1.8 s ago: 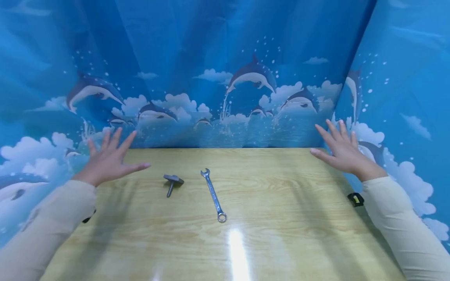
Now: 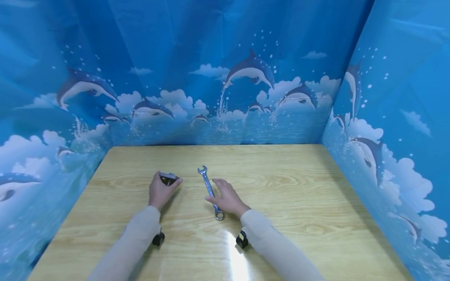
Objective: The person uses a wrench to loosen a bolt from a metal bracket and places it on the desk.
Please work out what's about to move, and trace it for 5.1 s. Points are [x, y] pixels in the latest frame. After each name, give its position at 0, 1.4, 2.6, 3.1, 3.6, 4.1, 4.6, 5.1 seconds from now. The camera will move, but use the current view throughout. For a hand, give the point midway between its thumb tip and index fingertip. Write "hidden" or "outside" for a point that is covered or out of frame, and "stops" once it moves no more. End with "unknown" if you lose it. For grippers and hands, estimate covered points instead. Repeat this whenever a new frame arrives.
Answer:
gray metal bracket with bolt: [168, 177] [166, 176] [175, 176] [190, 179] [201, 179] [204, 180] [209, 181] [209, 182]
silver combination wrench: [211, 193] [213, 193] [224, 190] [236, 189] [237, 195] [235, 199] [238, 202] [237, 202]
left hand: [168, 175] [168, 175] [174, 175] [189, 178] [199, 179] [202, 180] [208, 181] [207, 182]
right hand: [208, 188] [212, 194] [221, 192] [231, 188] [234, 195] [232, 199] stops

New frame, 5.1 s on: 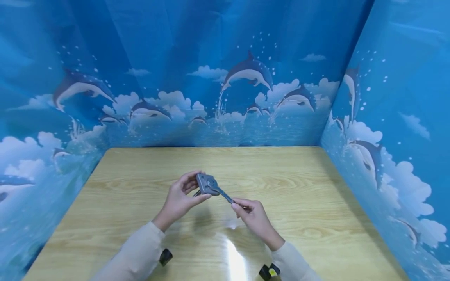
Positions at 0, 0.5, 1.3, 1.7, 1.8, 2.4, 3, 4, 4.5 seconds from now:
gray metal bracket with bolt: [207, 184] [213, 193] [210, 183] [209, 180] [209, 180] [209, 181] [208, 181] [209, 181] [211, 186]
silver combination wrench: [236, 205] [242, 197] [251, 193] [243, 198] [241, 198] [235, 206] [233, 211] [233, 209] [239, 200]
right hand: [231, 204] [238, 198] [248, 194] [240, 199] [238, 200] [230, 205] [226, 209] [226, 207] [233, 201]

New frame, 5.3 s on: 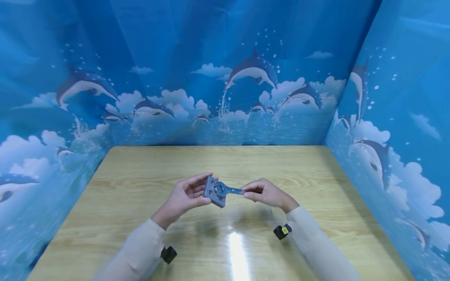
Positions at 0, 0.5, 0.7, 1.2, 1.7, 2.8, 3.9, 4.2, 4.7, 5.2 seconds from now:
gray metal bracket with bolt: [215, 192] [213, 184] [213, 181] [214, 180] [214, 181] [220, 189] [213, 182] stops
silver combination wrench: [245, 192] [252, 194] [248, 195] [240, 202] [239, 203] [245, 195] [250, 194] [244, 200] [242, 203] [240, 204]
right hand: [241, 195] [248, 195] [244, 197] [236, 203] [234, 205] [242, 197] [246, 197] [240, 203] [236, 205] [236, 206]

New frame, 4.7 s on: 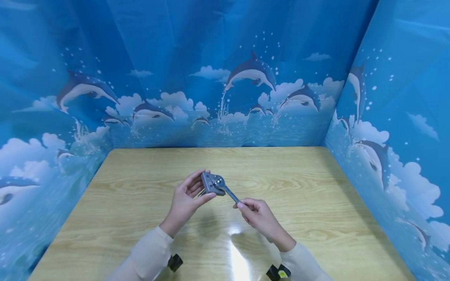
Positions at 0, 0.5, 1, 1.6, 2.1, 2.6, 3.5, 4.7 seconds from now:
gray metal bracket with bolt: [212, 184] [213, 184] [213, 183] [218, 190] [220, 197] [217, 195] [210, 185] [209, 186]
silver combination wrench: [240, 205] [239, 205] [236, 209] [243, 198] [244, 194] [250, 191] [238, 208] [232, 215]
left hand: [209, 181] [209, 182] [211, 181] [214, 187] [217, 191] [214, 190] [209, 184] [209, 185]
right hand: [235, 207] [235, 208] [231, 210] [239, 201] [240, 196] [247, 194] [233, 210] [225, 214]

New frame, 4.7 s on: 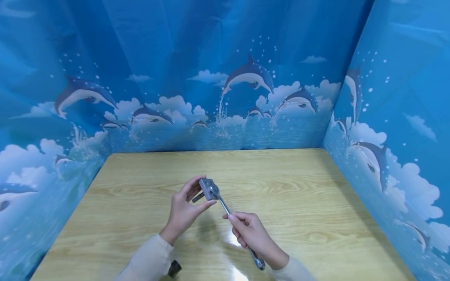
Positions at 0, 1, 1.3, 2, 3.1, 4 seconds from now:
gray metal bracket with bolt: [208, 190] [216, 199] [219, 204] [211, 195] [207, 188] [207, 188]
silver combination wrench: [231, 219] [243, 201] [244, 200] [254, 193] [236, 217] [231, 220]
left hand: [208, 189] [212, 194] [216, 198] [206, 192] [206, 189] [207, 188]
right hand: [224, 218] [238, 205] [240, 203] [252, 196] [232, 220] [228, 224]

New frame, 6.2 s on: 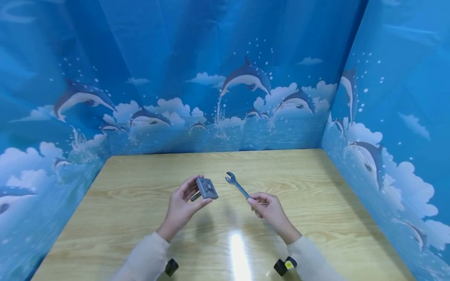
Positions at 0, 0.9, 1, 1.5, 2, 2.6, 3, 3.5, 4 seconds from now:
gray metal bracket with bolt: [207, 189] [207, 189] [207, 189] [207, 190] [207, 190] [214, 201] [216, 204] [216, 204] [212, 194]
silver combination wrench: [250, 198] [233, 216] [232, 216] [229, 220] [233, 214] [239, 199] [241, 196] [247, 194] [253, 194]
left hand: [205, 187] [206, 188] [206, 189] [207, 189] [205, 191] [210, 198] [212, 201] [213, 201] [208, 194]
right hand: [247, 201] [229, 217] [228, 218] [225, 221] [230, 217] [237, 202] [238, 199] [244, 197] [250, 196]

